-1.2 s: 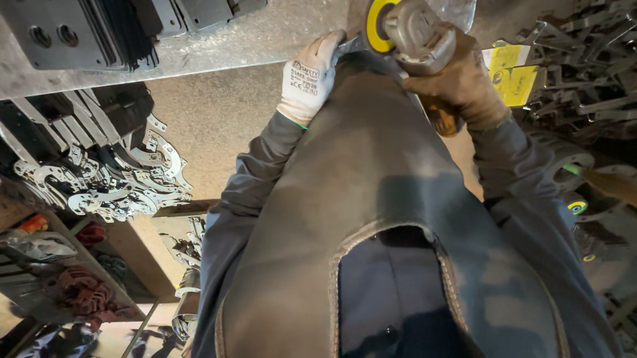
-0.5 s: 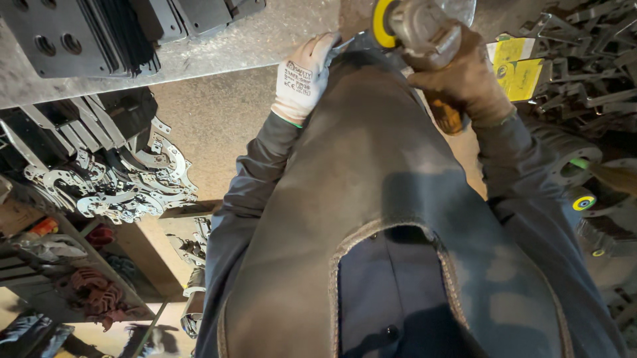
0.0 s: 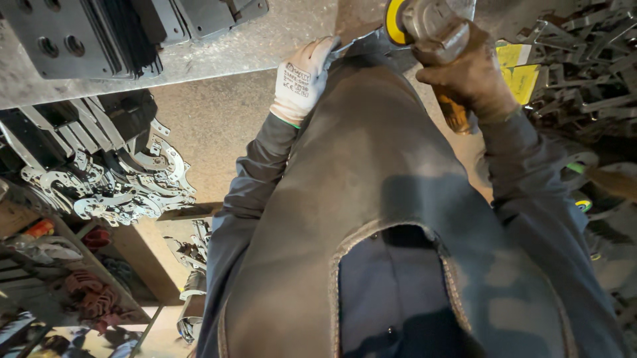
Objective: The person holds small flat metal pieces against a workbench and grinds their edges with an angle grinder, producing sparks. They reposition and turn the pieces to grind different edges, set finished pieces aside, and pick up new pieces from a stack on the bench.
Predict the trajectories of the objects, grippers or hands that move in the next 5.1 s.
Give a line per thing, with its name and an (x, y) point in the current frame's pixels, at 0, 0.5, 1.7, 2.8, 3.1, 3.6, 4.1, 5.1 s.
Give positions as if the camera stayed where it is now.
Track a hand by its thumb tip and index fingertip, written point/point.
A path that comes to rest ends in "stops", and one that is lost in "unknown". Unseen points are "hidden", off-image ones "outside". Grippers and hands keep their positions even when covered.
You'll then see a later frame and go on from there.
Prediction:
angle grinder with yellow disc: (438, 42) (412, 52) (449, 40) (450, 55) (454, 58) (428, 61) (437, 65) (444, 57)
flat dark metal plate: (356, 42) (345, 50) (350, 36) (320, 44) (339, 35) (355, 49) (348, 58) (331, 32)
left hand: (325, 61)/(334, 37) (329, 54)/(337, 34) (319, 47)/(322, 33) (301, 44)/(302, 34) (337, 34)/(341, 26) (353, 59)/(361, 40) (347, 60)/(353, 44) (324, 19)/(317, 12)
right hand: (416, 78)/(425, 34) (404, 91)/(420, 28) (424, 67)/(443, 24) (425, 82)/(442, 49) (425, 92)/(446, 54) (409, 102)/(431, 56) (415, 104)/(430, 56) (422, 93)/(432, 60)

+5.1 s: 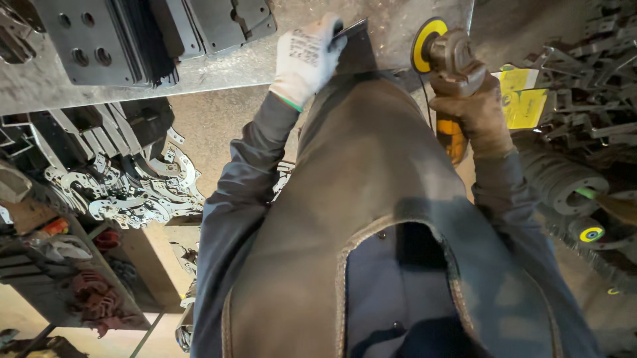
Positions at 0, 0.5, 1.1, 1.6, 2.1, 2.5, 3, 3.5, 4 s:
angle grinder with yellow disc: (454, 74) (439, 62) (428, 28) (437, 27) (412, 47) (441, 31) (447, 48) (438, 68) (443, 61)
flat dark metal plate: (348, 48) (370, 44) (362, 29) (348, 34) (340, 50) (353, 34) (316, 61) (362, 44) (373, 55)
left hand: (343, 36)/(336, 29) (349, 52)/(348, 31) (339, 49)/(343, 34) (319, 55)/(321, 39) (328, 54)/(336, 38) (323, 53)/(325, 39) (306, 53)/(299, 49) (349, 52)/(353, 44) (365, 65)/(366, 58)
right hand: (432, 106)/(442, 75) (415, 98)/(452, 37) (416, 63)/(430, 13) (425, 60)/(426, 35) (402, 88)/(411, 19) (423, 66)/(426, 28) (429, 84)/(436, 54) (415, 95)/(446, 50) (422, 93)/(434, 52)

